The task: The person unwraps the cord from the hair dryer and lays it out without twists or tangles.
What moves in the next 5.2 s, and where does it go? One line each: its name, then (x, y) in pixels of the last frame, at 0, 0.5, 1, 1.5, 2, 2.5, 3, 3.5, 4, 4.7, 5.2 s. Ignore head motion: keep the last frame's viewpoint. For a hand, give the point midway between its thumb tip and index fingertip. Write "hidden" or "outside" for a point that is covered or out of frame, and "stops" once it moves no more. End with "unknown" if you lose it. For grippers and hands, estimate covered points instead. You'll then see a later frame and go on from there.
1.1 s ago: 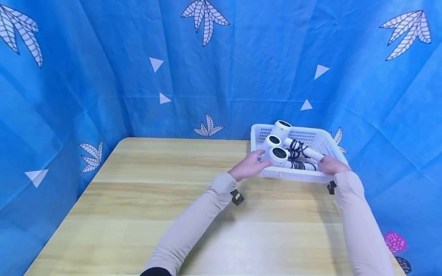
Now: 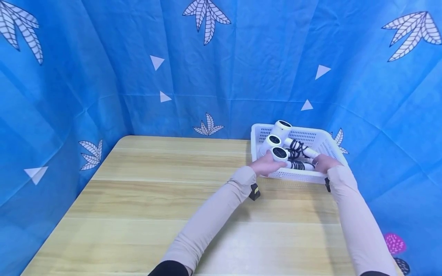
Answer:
white hair dryer with black cord: (289, 164) (289, 164) (289, 164) (290, 161) (287, 154) (284, 144) (266, 143) (230, 153) (209, 160) (197, 161) (198, 165)
left hand: (277, 158) (276, 158) (280, 162) (279, 160) (269, 148) (263, 139) (242, 134) (208, 142) (186, 151) (177, 152) (178, 155)
right hand: (311, 170) (308, 170) (309, 170) (315, 163) (315, 155) (314, 145) (296, 144) (261, 153) (240, 156) (236, 151) (214, 171)

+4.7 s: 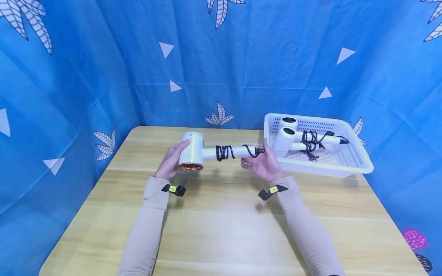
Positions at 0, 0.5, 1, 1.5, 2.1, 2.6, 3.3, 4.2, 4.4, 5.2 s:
white hair dryer with black cord: (209, 153) (210, 157) (214, 161) (213, 164) (212, 166) (212, 166) (211, 165) (208, 162) (206, 160) (204, 158)
left hand: (188, 144) (190, 147) (194, 149) (194, 151) (194, 153) (194, 152) (192, 152) (188, 150) (187, 149) (183, 148)
right hand: (250, 144) (226, 163) (233, 163) (235, 158) (236, 154) (238, 154) (237, 155) (233, 162) (231, 164) (226, 179)

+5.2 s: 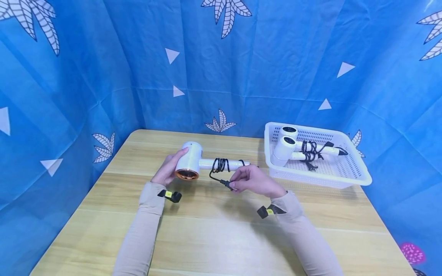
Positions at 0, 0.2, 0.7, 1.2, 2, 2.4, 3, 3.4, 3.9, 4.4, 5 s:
left hand: (185, 153) (184, 153) (183, 152) (182, 151) (184, 152) (187, 155) (188, 156) (185, 154) (182, 152) (176, 149) (175, 147)
right hand: (228, 186) (227, 188) (228, 190) (235, 181) (248, 165) (254, 159) (258, 156) (257, 157) (253, 168) (249, 175) (250, 175)

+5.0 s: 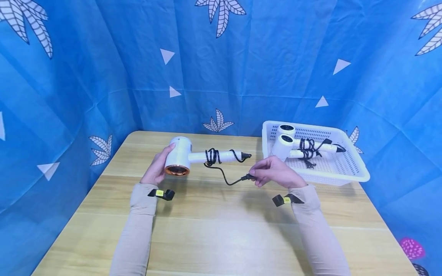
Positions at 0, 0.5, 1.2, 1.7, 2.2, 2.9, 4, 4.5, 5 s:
white hair dryer with black cord: (198, 157) (198, 158) (200, 162) (202, 165) (204, 166) (203, 164) (201, 160) stops
left hand: (172, 148) (174, 148) (177, 150) (181, 153) (183, 154) (180, 152) (177, 150) stops
right hand: (248, 174) (253, 169) (264, 156) (271, 146) (274, 140) (275, 145) (262, 171) (261, 174) (263, 171)

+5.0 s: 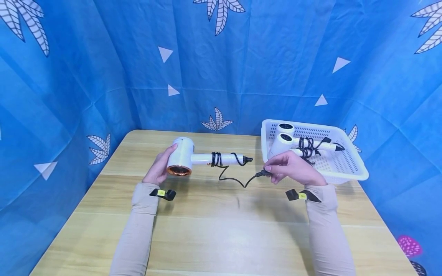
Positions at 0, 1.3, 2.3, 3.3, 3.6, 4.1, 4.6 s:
right hand: (262, 170) (276, 136) (298, 133) (303, 147) (295, 149) (286, 151) (282, 148)

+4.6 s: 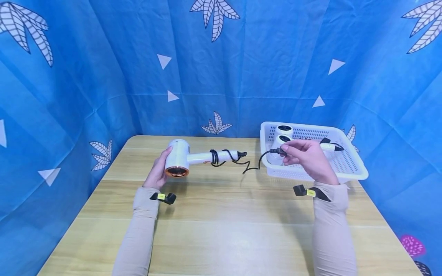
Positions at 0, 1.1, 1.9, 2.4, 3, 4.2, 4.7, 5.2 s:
right hand: (279, 148) (279, 129) (290, 117) (300, 128) (311, 141) (290, 144) (284, 141) (285, 128)

